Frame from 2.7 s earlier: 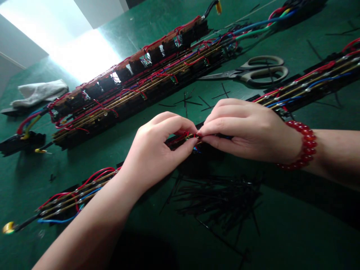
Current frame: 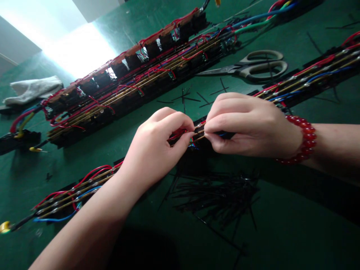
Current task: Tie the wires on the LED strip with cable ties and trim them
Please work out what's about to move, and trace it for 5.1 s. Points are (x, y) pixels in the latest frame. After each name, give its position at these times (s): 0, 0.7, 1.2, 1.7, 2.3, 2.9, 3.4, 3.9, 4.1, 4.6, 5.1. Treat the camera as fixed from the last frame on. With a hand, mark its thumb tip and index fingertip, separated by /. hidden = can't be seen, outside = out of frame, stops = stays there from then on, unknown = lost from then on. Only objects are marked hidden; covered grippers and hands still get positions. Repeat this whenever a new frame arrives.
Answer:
black cable tie: (199, 131) (198, 130) (198, 128) (199, 126) (195, 127) (177, 117) (182, 118) (181, 118) (182, 118) (184, 117) (184, 114)
left hand: (186, 132)/(191, 135) (187, 133)/(196, 133) (185, 132)/(192, 134) (183, 133)/(189, 134) (184, 133)/(184, 135) (186, 128)/(181, 127) (185, 129)/(183, 125) (185, 131)/(185, 121) (186, 132)/(186, 126) (183, 131)/(181, 127) (184, 124)/(179, 131)
right hand: (208, 130)/(208, 138) (206, 131)/(200, 135) (207, 129)/(206, 134) (212, 124)/(217, 129) (204, 134)/(205, 126) (205, 129)/(200, 129) (204, 132)/(195, 135) (204, 132)/(195, 134) (204, 132)/(196, 134) (204, 133)/(194, 135) (203, 133)/(194, 137)

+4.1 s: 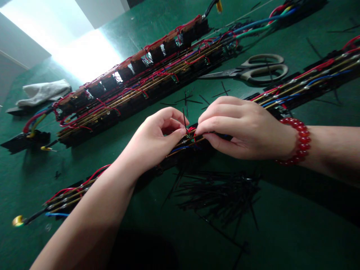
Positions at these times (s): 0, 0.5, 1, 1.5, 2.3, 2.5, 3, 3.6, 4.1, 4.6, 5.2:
black cable tie: (184, 120) (187, 119) (187, 116) (186, 115) (186, 114) (184, 104) stops
black cable tie: hidden hidden hidden hidden hidden (203, 158) (207, 142) (201, 134) (204, 134) (210, 120) (208, 123)
left hand: (189, 133)/(188, 127) (186, 132)/(184, 128) (187, 125)/(182, 132) (187, 123)/(182, 131) (185, 124)/(182, 130) (182, 116)/(178, 119) (205, 147)/(198, 148) (193, 139)/(198, 142) (197, 138)/(200, 141) (172, 137)/(195, 131) (176, 135)/(195, 133)
right hand: (206, 133)/(198, 135) (206, 134)/(197, 136) (205, 134)/(196, 137) (215, 172)/(217, 172) (212, 172)/(219, 175) (210, 164)/(215, 169) (209, 136)/(211, 143) (207, 135)/(203, 136) (208, 135)/(204, 134) (220, 109)/(224, 111) (217, 108)/(224, 111)

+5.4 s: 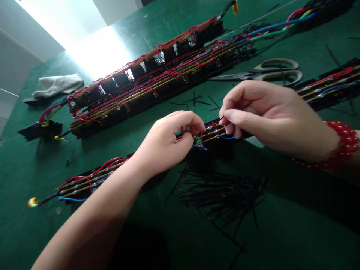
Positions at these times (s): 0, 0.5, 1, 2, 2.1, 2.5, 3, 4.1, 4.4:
black cable tie: (214, 124) (213, 129) (208, 129) (211, 132) (212, 131) (210, 137) (209, 136) (206, 139) (205, 138)
left hand: (184, 135)/(202, 133) (197, 144)/(212, 141) (193, 142)/(208, 153) (208, 147)/(209, 147) (207, 146)/(211, 144) (213, 142)/(207, 144) (212, 139)/(204, 142) (206, 144)/(202, 143) (206, 141)/(201, 142)
right hand: (223, 114)/(229, 116) (213, 128)/(210, 132) (216, 127)/(210, 131) (212, 130)/(208, 132) (213, 130)/(208, 132) (211, 135)/(210, 137) (212, 137)/(211, 138) (213, 141)/(206, 142) (212, 139)/(205, 140)

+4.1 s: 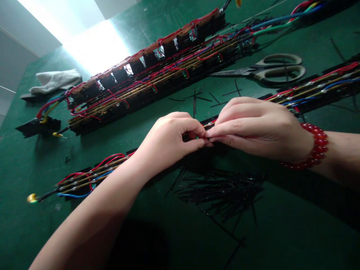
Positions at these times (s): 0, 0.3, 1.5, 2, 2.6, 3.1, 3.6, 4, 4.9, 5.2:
black cable tie: (206, 136) (206, 135) (210, 136) (213, 135) (212, 135) (212, 132) (211, 132) (212, 130) (206, 139) (206, 145)
left hand: (206, 141)/(203, 140) (206, 138)/(202, 138) (208, 138)/(201, 139) (212, 135)/(210, 134) (202, 140)/(207, 140) (203, 138)/(208, 139) (200, 139)/(202, 142) (199, 141)/(198, 144) (196, 141)/(196, 145) (196, 142)/(202, 140)
right hand: (214, 138)/(207, 139) (213, 136)/(205, 136) (213, 134)/(213, 138) (216, 135)/(213, 139) (217, 133)/(217, 139) (215, 133)/(211, 133) (216, 132)/(217, 136) (222, 124)/(225, 127) (214, 149)/(209, 144) (215, 156)/(214, 163)

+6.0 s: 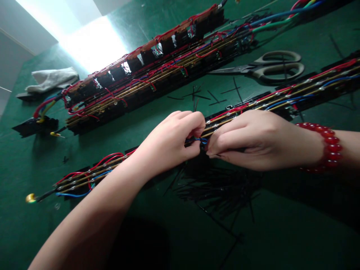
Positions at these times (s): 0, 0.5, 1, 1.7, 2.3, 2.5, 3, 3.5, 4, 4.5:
black cable tie: hidden hidden hidden (198, 180) (200, 175) (197, 175) (201, 192) (201, 159) (207, 141) (205, 147)
left hand: (191, 138)/(196, 138) (193, 139)/(197, 138) (195, 138)/(197, 138) (190, 184)/(188, 179) (184, 179)/(184, 178) (183, 178)/(183, 179) (198, 198)/(195, 192) (179, 177)/(182, 170) (177, 179)/(183, 174) (147, 168)/(151, 162)
right hand: (217, 148)/(213, 158) (213, 151)/(218, 159) (212, 156)/(214, 155) (206, 155)/(201, 154) (217, 154)/(202, 160) (210, 175)/(207, 165) (208, 188)/(207, 191) (203, 152)/(198, 129) (210, 131)/(212, 128) (209, 134)/(213, 128)

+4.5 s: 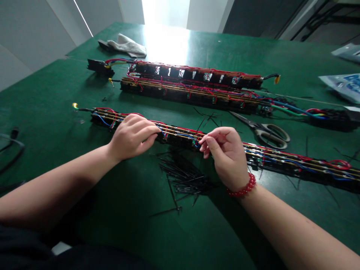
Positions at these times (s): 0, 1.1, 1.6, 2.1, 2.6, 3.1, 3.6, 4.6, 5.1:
black cable tie: (198, 143) (196, 145) (196, 146) (197, 144) (195, 136) (173, 125) (167, 125) (173, 124) (174, 123)
left hand: (155, 135)/(160, 134) (152, 129)/(152, 121) (154, 129)/(152, 122) (156, 128)/(155, 122) (159, 128)/(158, 122) (159, 119)/(159, 122) (172, 117)/(170, 123) (172, 123)/(173, 123) (171, 123)/(174, 124)
right hand: (205, 136)/(210, 136) (199, 143)/(202, 142) (199, 145)/(202, 144) (202, 144)/(203, 144) (200, 138)/(202, 138) (178, 126)/(180, 128) (171, 130)/(171, 131) (171, 128)/(173, 128) (175, 126)/(174, 126)

